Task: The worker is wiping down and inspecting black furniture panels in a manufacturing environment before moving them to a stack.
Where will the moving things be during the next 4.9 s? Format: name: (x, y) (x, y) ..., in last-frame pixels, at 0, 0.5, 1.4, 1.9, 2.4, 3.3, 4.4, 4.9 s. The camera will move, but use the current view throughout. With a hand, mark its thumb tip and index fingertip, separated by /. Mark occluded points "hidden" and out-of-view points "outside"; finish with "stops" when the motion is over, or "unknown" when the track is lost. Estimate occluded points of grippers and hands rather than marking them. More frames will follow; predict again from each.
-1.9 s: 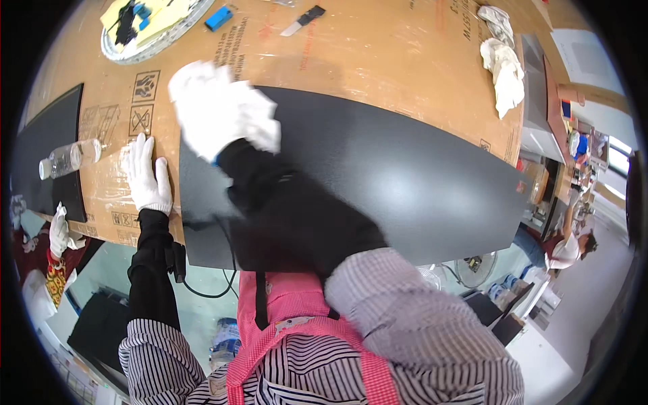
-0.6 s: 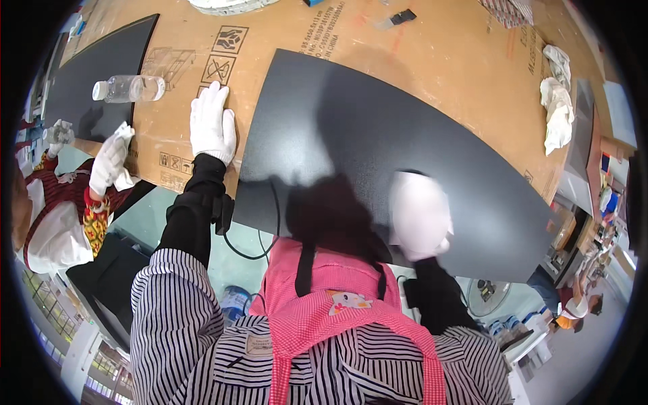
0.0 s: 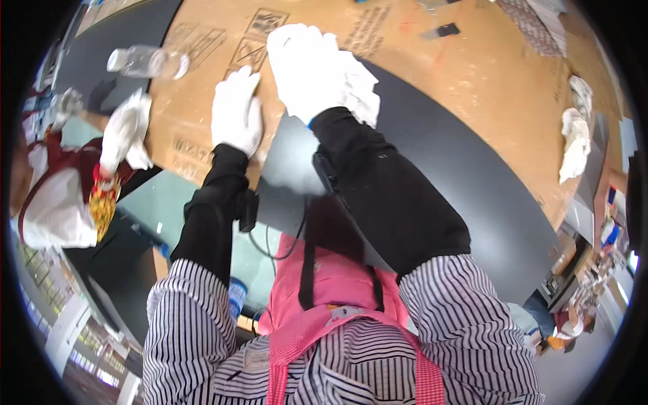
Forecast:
white wiping cloth: (342, 79) (373, 189) (363, 62) (316, 136) (272, 197) (461, 262) (520, 282) (466, 240)
left hand: (250, 103)/(250, 80) (254, 99)/(255, 76) (239, 134)/(245, 112) (238, 133)/(244, 111) (234, 132)/(240, 113) (224, 126)/(234, 106) (251, 251)/(235, 226) (435, 255)/(450, 229)
right hand: (285, 68)/(284, 48) (349, 186)/(349, 161) (333, 57)/(347, 37) (296, 133)/(302, 118) (269, 192)/(265, 178) (458, 246)/(479, 240) (521, 279)/(527, 279) (472, 242)/(473, 235)

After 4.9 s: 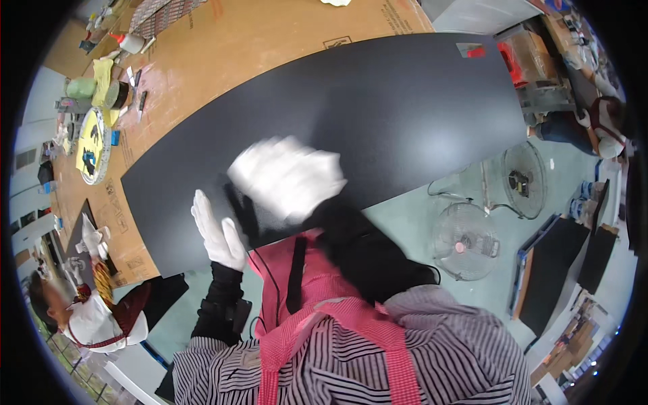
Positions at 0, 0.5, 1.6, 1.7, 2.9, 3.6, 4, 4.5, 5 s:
white wiping cloth: (283, 174) (353, 77) (261, 163) (276, 159) (269, 165) (272, 164) (269, 166) (257, 170) (268, 167)
small scraper blade with black grip: (142, 104) (142, 104) (142, 104) (146, 103) (433, 181) (435, 175) (428, 174) hidden hidden
left hand: (225, 220)/(200, 196) (219, 195)/(201, 174) (125, 129)/(123, 121) (127, 124)/(125, 115) (277, 180)/(268, 150) (274, 177)/(269, 150) (272, 176)/(267, 152) (262, 156)/(248, 138) (276, 149)/(259, 133)
right hand: (293, 169)/(293, 162) (337, 72)/(338, 65) (234, 176)/(240, 160) (239, 175)/(246, 158) (422, 180)/(421, 189) (433, 175)/(430, 183) (426, 178)/(422, 179) (407, 219)/(402, 227) (475, 198)/(466, 202)

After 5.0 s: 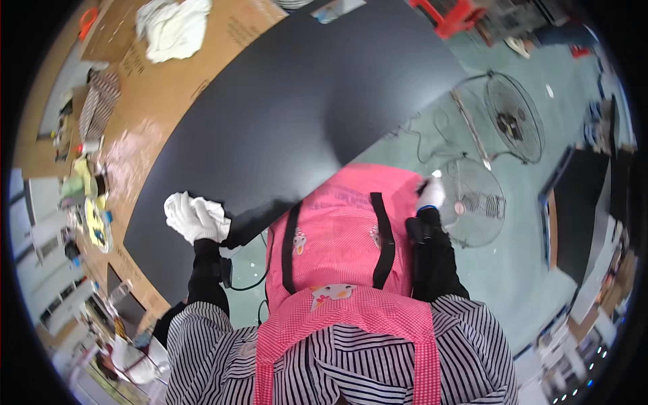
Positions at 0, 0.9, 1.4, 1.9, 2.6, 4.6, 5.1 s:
small scraper blade with black grip: hidden (279, 36) (267, 47) (268, 46) (270, 47) (240, 113) hidden
right hand: (434, 169)/(423, 177) (282, 37)/(281, 30) (272, 49)/(271, 41) (271, 47)/(271, 40) (273, 47)/(274, 41) (248, 113)/(248, 107) (349, 70)/(351, 69)

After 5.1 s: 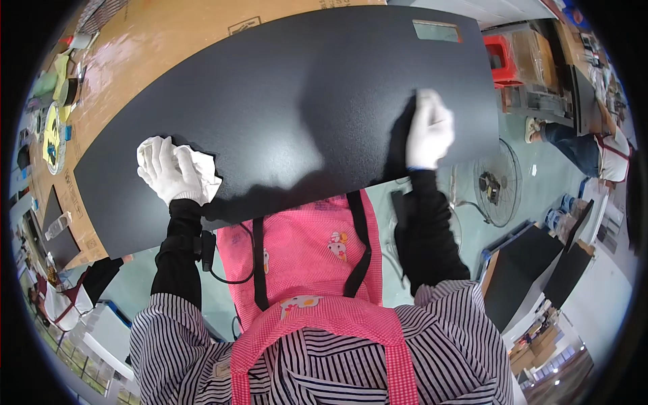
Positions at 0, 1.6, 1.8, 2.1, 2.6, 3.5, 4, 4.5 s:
white wiping cloth: (182, 169) (217, 155) (176, 193) (132, 208) stops
small scraper blade with black grip: hidden hidden hidden (310, 121) (352, 126) (365, 77) (305, 50) (307, 48)
left hand: (184, 148)/(169, 137) (223, 141)/(213, 123) (183, 183)/(182, 163) (130, 197)/(123, 184) (130, 198)/(123, 185) (129, 204)/(123, 190) stops
right hand: (425, 97)/(423, 96) (264, 206)/(257, 198) (370, 140)/(373, 137) (313, 125)/(322, 117) (352, 129)/(361, 120) (363, 79)/(373, 75) (301, 52)/(311, 44) (305, 49)/(316, 44)

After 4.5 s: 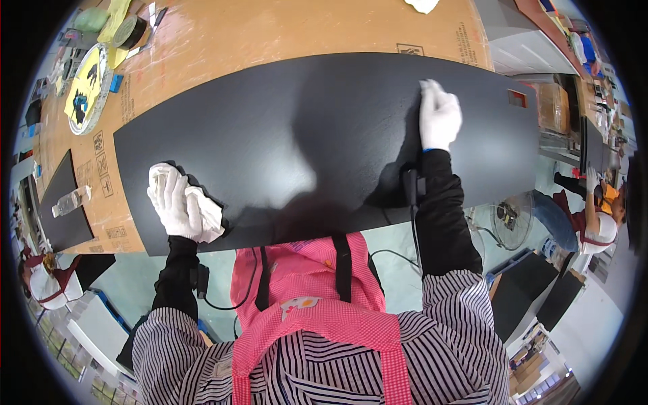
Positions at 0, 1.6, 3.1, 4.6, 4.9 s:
white wiping cloth: (188, 202) (348, 66) (208, 182) (323, 167) (144, 123)
small scraper blade with black grip: (423, 84) (289, 5) stops
left hand: (188, 196)/(182, 177) (142, 220)/(130, 220) (137, 211)/(121, 208) (135, 219)/(122, 214) (135, 221)/(123, 215)
right hand: (428, 86)/(432, 84) (332, 55)/(337, 45) (200, 191)/(200, 180) (306, 162)/(307, 138) (139, 123)/(132, 117)

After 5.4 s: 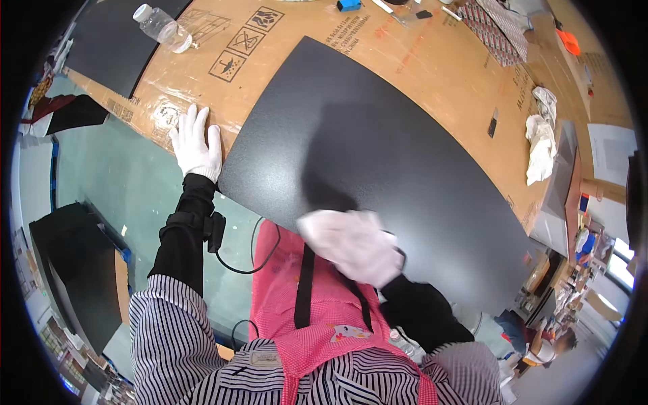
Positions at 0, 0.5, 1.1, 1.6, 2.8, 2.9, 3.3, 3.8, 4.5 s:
white wiping cloth: (346, 241) (454, 164) (452, 161) (451, 159) (451, 160) (452, 161) (451, 159) stops
left hand: (215, 127)/(206, 108) (345, 75)/(323, 73) (349, 79)/(322, 84) (351, 76)/(323, 83) (354, 77)/(331, 79) (354, 80)/(332, 79) (348, 74)/(330, 79) (344, 84)/(327, 84) (326, 54)/(327, 72)
right hand: (336, 251)/(325, 237) (445, 172)/(471, 157) (442, 170)/(466, 156) (440, 169)/(465, 155) (441, 170)/(466, 156) (442, 171)/(466, 156) (441, 169)/(465, 154) stops

